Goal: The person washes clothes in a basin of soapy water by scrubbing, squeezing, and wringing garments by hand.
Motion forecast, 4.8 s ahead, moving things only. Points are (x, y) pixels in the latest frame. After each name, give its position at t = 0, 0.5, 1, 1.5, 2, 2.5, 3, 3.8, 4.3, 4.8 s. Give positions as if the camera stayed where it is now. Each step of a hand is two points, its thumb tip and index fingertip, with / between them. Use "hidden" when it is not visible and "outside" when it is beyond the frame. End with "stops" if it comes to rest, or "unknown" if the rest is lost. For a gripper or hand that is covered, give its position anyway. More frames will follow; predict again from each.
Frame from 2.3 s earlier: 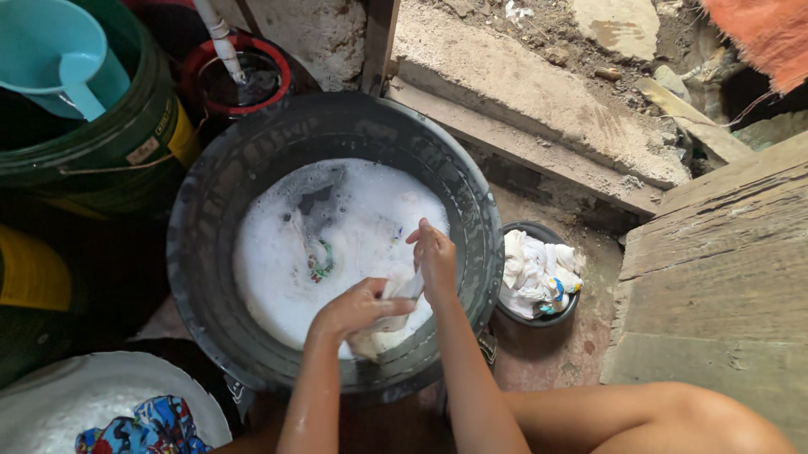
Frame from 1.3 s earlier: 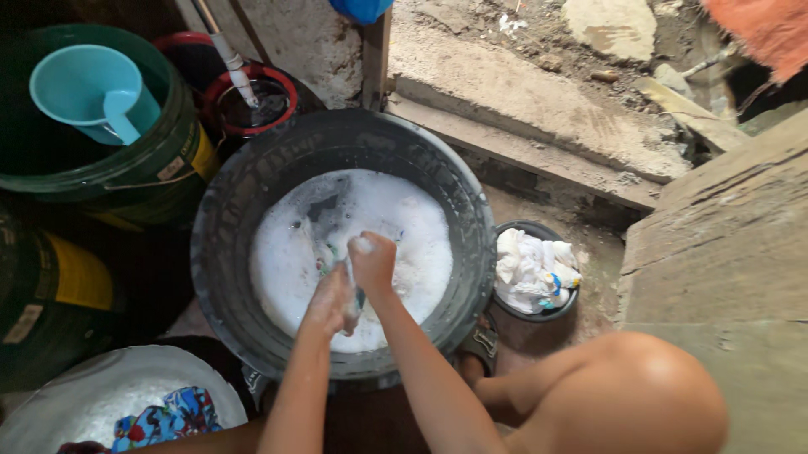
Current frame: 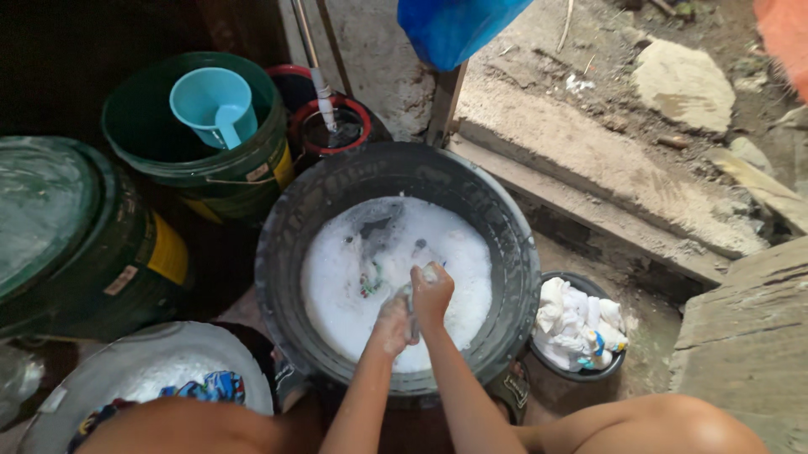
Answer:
small white garment with teal and orange print: (414, 303) (414, 308) (398, 289) (400, 301) (432, 302) (406, 320) (404, 293) (411, 313) (389, 302) (400, 316)
left hand: (405, 294)/(415, 296) (407, 292)/(413, 310) (373, 286)/(386, 293) (376, 280)/(371, 284) (412, 299)/(422, 291) (381, 271)/(382, 289) (414, 287)/(415, 286) (407, 301)/(417, 304) (363, 280)/(373, 283) (387, 297)/(401, 298)
right hand: (413, 267)/(420, 272) (420, 270)/(415, 286) (403, 290)/(401, 277) (414, 280)/(425, 281) (456, 259)/(443, 270) (424, 298)/(427, 309) (408, 296)/(403, 280) (414, 275)/(424, 276) (426, 302)/(425, 304) (396, 282)/(398, 286)

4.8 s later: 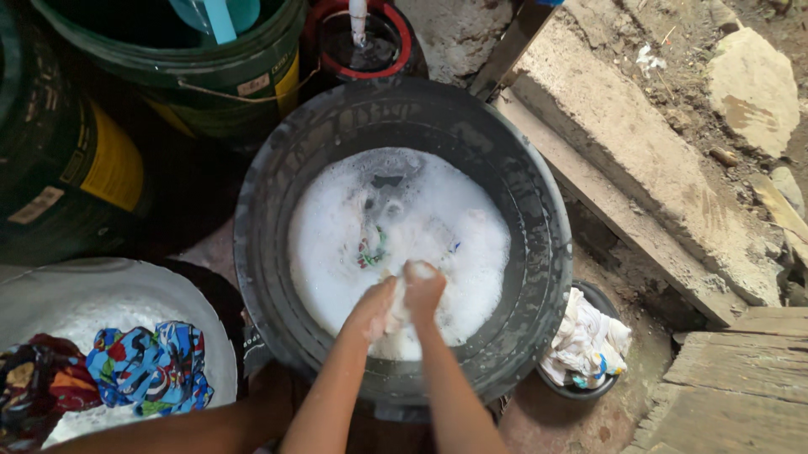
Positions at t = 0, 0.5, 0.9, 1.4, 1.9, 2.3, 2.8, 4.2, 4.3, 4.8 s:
small white garment with teal and orange print: (399, 303) (412, 286) (401, 308) (397, 304) (419, 296) (445, 297) (417, 319) (438, 308) (443, 313) (433, 303)
left hand: (388, 276)/(401, 278) (400, 272)/(398, 266) (398, 285)/(410, 290) (377, 280)/(372, 272) (382, 295)/(383, 263) (407, 283)/(398, 278) (413, 288)/(421, 303) (431, 306)/(427, 278) (446, 309)/(440, 285) (438, 318)/(430, 275)
right hand: (405, 266)/(404, 270) (449, 269)/(437, 270) (416, 264)/(419, 269) (377, 330)/(382, 319) (467, 267)/(458, 271) (477, 291)/(477, 291) (434, 267)/(437, 270) (434, 335)/(438, 280) (416, 329)/(435, 279) (426, 318)/(441, 291)

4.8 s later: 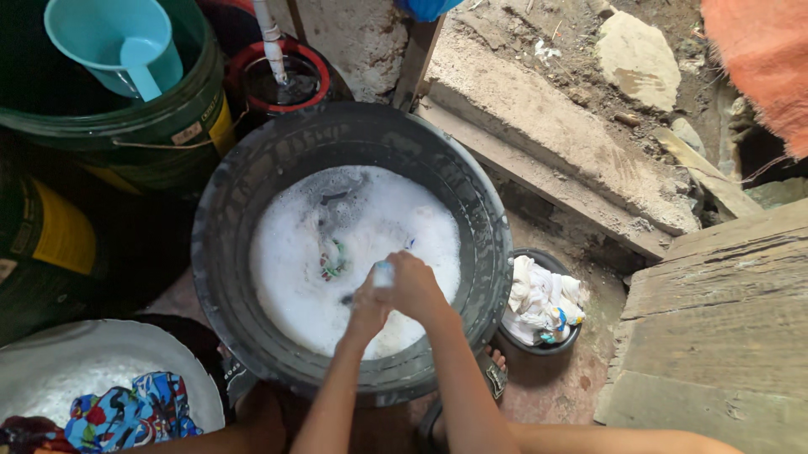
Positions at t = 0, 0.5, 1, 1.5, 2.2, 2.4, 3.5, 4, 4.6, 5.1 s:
small white garment with teal and orange print: (381, 277) (406, 278) (372, 299) (399, 278) (405, 281) (471, 258) (541, 282) stops
white garment with green print: (332, 261) (332, 261) (332, 261) (332, 261) (332, 261) (332, 261) (332, 261) (341, 265) (347, 282) (330, 255)
left hand: (396, 296)/(379, 259) (384, 263)/(394, 264) (373, 267)/(380, 276) (379, 272)/(394, 268) (393, 256)/(381, 256) (454, 249)/(445, 237) (392, 267)/(389, 248) (342, 286)/(326, 271) (331, 306)/(322, 290) (316, 249)/(299, 246)
right hand: (379, 294)/(389, 268) (418, 253)/(422, 235) (380, 259)/(369, 278) (407, 248)/(405, 245) (410, 271)/(402, 267) (483, 263)/(474, 261) (423, 254)/(430, 238) (342, 295)/(347, 260) (365, 280)/(360, 266) (378, 314)/(396, 274)

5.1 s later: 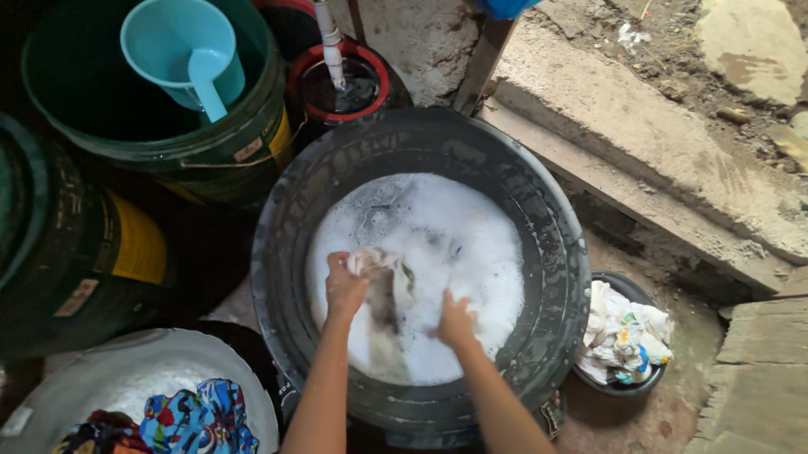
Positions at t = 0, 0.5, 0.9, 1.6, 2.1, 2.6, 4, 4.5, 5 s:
blue cartoon-print garment: (198, 419) (198, 419) (198, 419) (198, 419) (153, 453) (183, 402) (403, 198) stops
dark navy printed garment: (76, 440) (76, 440) (76, 440) (76, 440) (76, 440) (76, 440) outside outside outside
red printed garment: (116, 433) (116, 433) (116, 433) (116, 433) (116, 433) (116, 433) (116, 433) (116, 433) outside
white garment with green print: (383, 274) (387, 272) (373, 241) stops
left hand: (368, 268)/(352, 263) (362, 256)/(361, 239) (379, 340)/(371, 316) (338, 287)/(345, 273) outside outside/(111, 435) outside outside outside
right hand: (430, 335)/(451, 293) (412, 322)/(404, 303) (457, 251)/(466, 218) (360, 286)/(355, 271) (161, 427)/(125, 442) outside/(131, 408) (121, 444)/(97, 443) outside outside

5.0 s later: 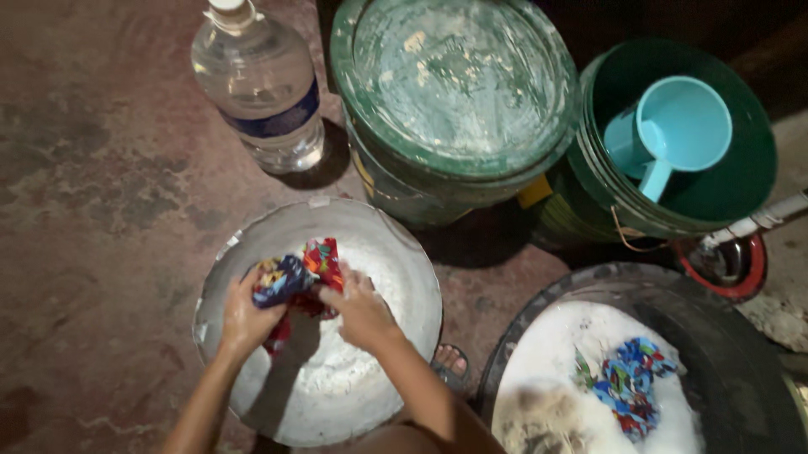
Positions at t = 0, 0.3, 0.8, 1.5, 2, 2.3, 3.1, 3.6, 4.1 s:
blue cartoon-print garment: (634, 382) (634, 382) (634, 382) (634, 382) (634, 382) (634, 382) (636, 386) outside outside
dark navy printed garment: (280, 280) (302, 288) (603, 316) outside outside outside outside outside outside
red printed garment: (321, 271) (344, 278) (643, 387) outside outside outside outside outside outside
left hand: (284, 303)/(268, 269) (305, 309)/(287, 280) (524, 328)/(530, 277) outside outside outside (703, 445)/(748, 445) (662, 453)/outside (628, 406)/(627, 394)
right hand: (341, 327)/(323, 288) (347, 306)/(346, 306) (588, 356)/(569, 327) outside outside outside outside outside outside

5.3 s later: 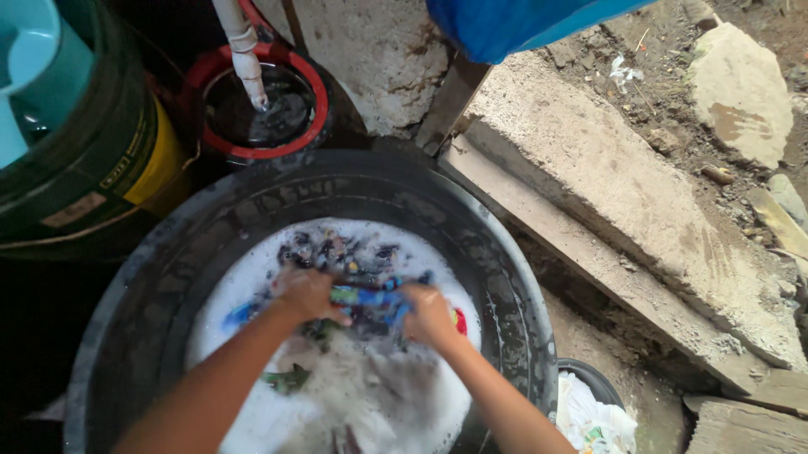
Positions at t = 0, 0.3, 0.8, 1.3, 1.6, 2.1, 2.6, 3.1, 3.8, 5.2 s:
blue cartoon-print garment: (369, 300) (382, 270) (393, 285) (376, 305) (330, 317) stops
plain off-white garment: hidden hidden hidden hidden (378, 437) (351, 408) (368, 425) (407, 350) outside outside
left hand: (344, 324)/(343, 279) (327, 265)/(311, 260) (375, 348)/(389, 301) (339, 335)/(359, 284) (264, 429)/(300, 351) (295, 400)/(289, 340) (275, 375)/(286, 354) (394, 370)/(411, 312) (334, 416)/(355, 403) outside
right hand: (409, 316)/(394, 292) (428, 272)/(410, 238) (405, 330)/(398, 304) (393, 358)/(401, 301) outside/(360, 379) (332, 419)/(338, 365) (370, 398)/(367, 391) (444, 314)/(418, 316) outside outside

